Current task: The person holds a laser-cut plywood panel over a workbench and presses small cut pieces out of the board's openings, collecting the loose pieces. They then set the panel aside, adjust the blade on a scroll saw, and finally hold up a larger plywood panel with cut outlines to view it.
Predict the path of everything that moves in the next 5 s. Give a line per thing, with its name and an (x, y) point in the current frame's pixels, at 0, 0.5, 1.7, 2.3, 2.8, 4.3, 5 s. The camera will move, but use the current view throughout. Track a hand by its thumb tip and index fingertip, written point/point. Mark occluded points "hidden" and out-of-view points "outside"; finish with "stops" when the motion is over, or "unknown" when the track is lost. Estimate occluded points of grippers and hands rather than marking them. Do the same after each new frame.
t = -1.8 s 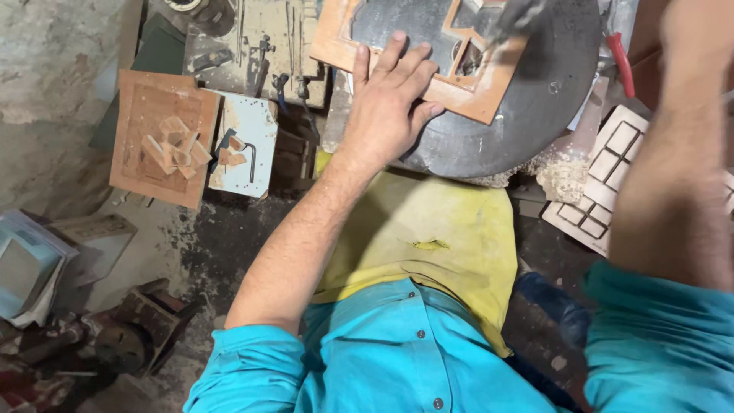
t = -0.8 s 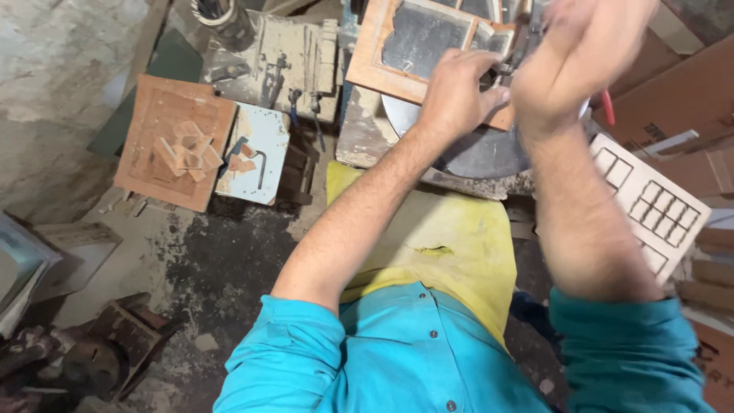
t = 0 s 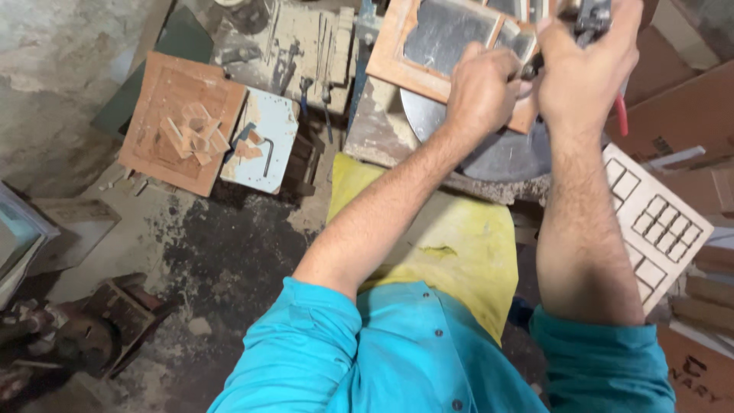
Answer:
wooden fretwork panel: (459, 48) (459, 48) (459, 48) (475, 46) (400, 70) (185, 136) (185, 136)
left hand: (527, 85)/(516, 77) (526, 84)/(515, 79) (523, 78)/(513, 73) (394, 36)/(386, 37) (340, 83)/(347, 77) (311, 155)/(297, 151) (469, 109)/(470, 106)
right hand: (552, 34)/(584, 15) (556, 33)/outside unknown

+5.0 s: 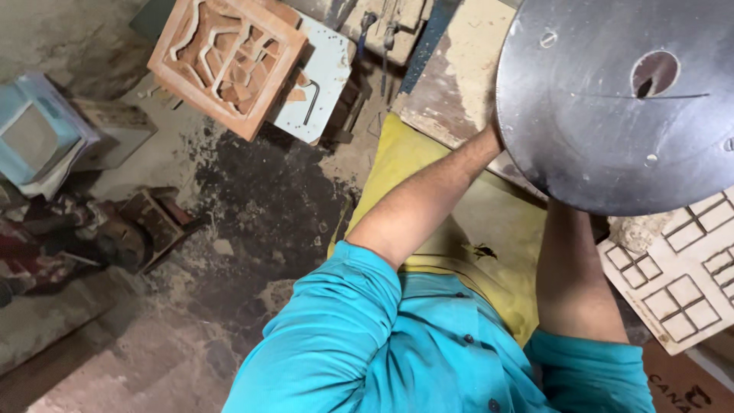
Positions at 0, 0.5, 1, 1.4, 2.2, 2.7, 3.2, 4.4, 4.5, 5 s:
black hex key: (313, 100) (313, 100) (313, 100) (313, 100) (382, 154) (442, 172) (460, 196) hidden hidden hidden
metal blade clamp with stem: hidden hidden (467, 172) (443, 165) (391, 152) (413, 160) (436, 177) hidden hidden (456, 197)
left hand: (562, 91)/(564, 86) (478, 98)/(473, 94) (453, 171)/(462, 167) (340, 122)/(333, 118) (396, 161)/(390, 148) (399, 152)/(422, 155) (439, 180)/(448, 178) (450, 194)/(471, 232) (446, 201)/(455, 246) (445, 179)/(437, 213)
right hand: (575, 110)/(565, 101) (575, 133)/(581, 120) (462, 173)/(471, 160) (439, 168)/(442, 155) (406, 137)/(400, 136) (459, 172)/(445, 185) (467, 198)/(457, 208) (457, 223)/(475, 234) (465, 263)/(488, 262) (501, 245)/(550, 277)

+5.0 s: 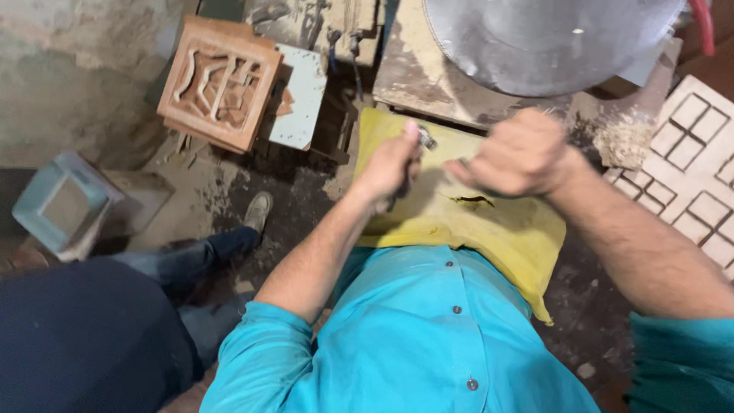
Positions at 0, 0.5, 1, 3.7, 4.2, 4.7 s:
metal blade clamp with stem: (422, 139) (393, 148) (339, 169) hidden hidden hidden
short broken saw blade piece: hidden (405, 126) (425, 89) (296, 116) stops
left hand: (407, 123)/(410, 160) (378, 134)/(383, 170) (357, 177)/(356, 185) unknown
right hand: (460, 151)/(510, 166) (524, 69)/(534, 49) (376, 114)/(379, 114) (556, 134)/(562, 138) unknown

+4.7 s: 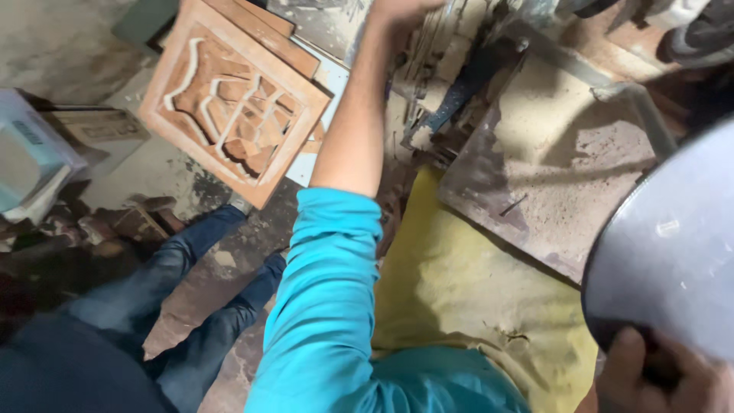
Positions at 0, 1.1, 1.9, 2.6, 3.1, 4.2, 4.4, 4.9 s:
metal blade clamp with stem: hidden (498, 306) (522, 379) (521, 399) (519, 406) outside (498, 391) (524, 366)
long thin saw blade: hidden (520, 383) outside outside outside (608, 395) (597, 378) (595, 341)
right hand: (633, 342)/(644, 341) (543, 363)/(549, 359) outside outside outside outside (532, 389)/(505, 385) outside

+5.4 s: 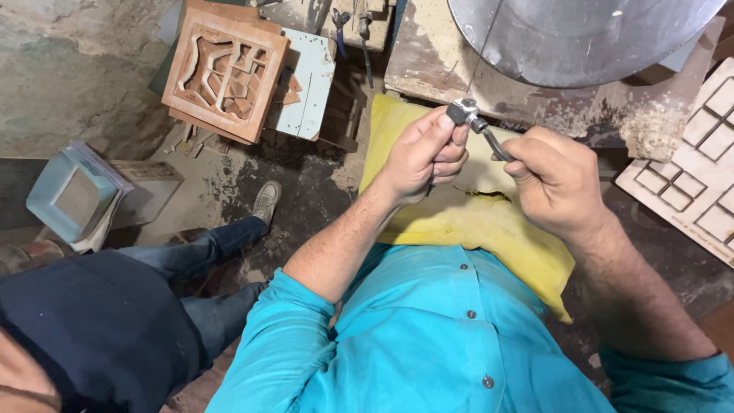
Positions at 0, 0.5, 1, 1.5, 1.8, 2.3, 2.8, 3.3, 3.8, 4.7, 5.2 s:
black hex key: (495, 146) (502, 136) (567, 70) (617, 2) (595, 26) (553, 70) (506, 121) (339, 157) (310, 105) (317, 111) (317, 111)
metal blade clamp with stem: (462, 112) (468, 110) (525, 62) outside outside outside (454, 101) hidden hidden (512, 130) (514, 105)
long thin saw blade: (484, 48) (490, 51) hidden hidden hidden outside (460, 33) hidden hidden hidden hidden
left hand: (446, 115)/(454, 139) (452, 118)/(460, 138) (549, 38)/(543, 63) outside outside outside (483, 120)/(465, 106) (361, 159)/(355, 153) (320, 125)/(315, 114) (447, 83)/(443, 74) (459, 76)/(461, 74)
right hand: (505, 158)/(505, 151) (505, 142)/(503, 142) (572, 64)/(557, 84) outside outside outside (499, 119)/(508, 128) (387, 139)/(386, 146) (463, 150)/(461, 153) (524, 110)/(523, 100) (580, 44)/(561, 24)

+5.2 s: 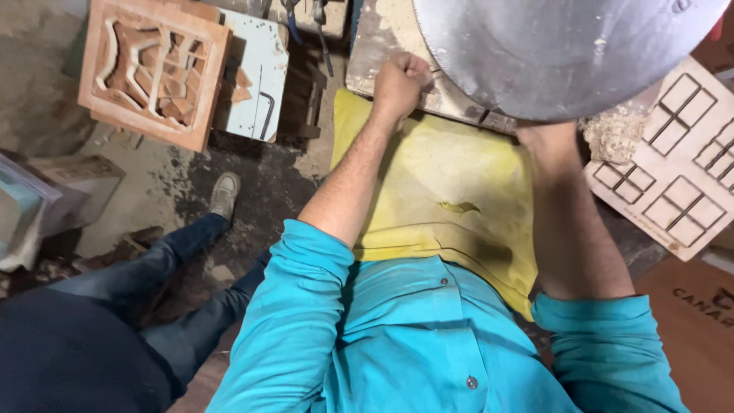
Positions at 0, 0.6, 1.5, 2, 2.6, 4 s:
metal blade clamp with stem: (485, 115) outside hidden hidden hidden hidden
left hand: (426, 73)/(428, 70) (489, 16)/outside outside outside (518, 2)/outside outside
right hand: (555, 55)/(535, 28) outside outside outside (614, 15)/(606, 15) outside

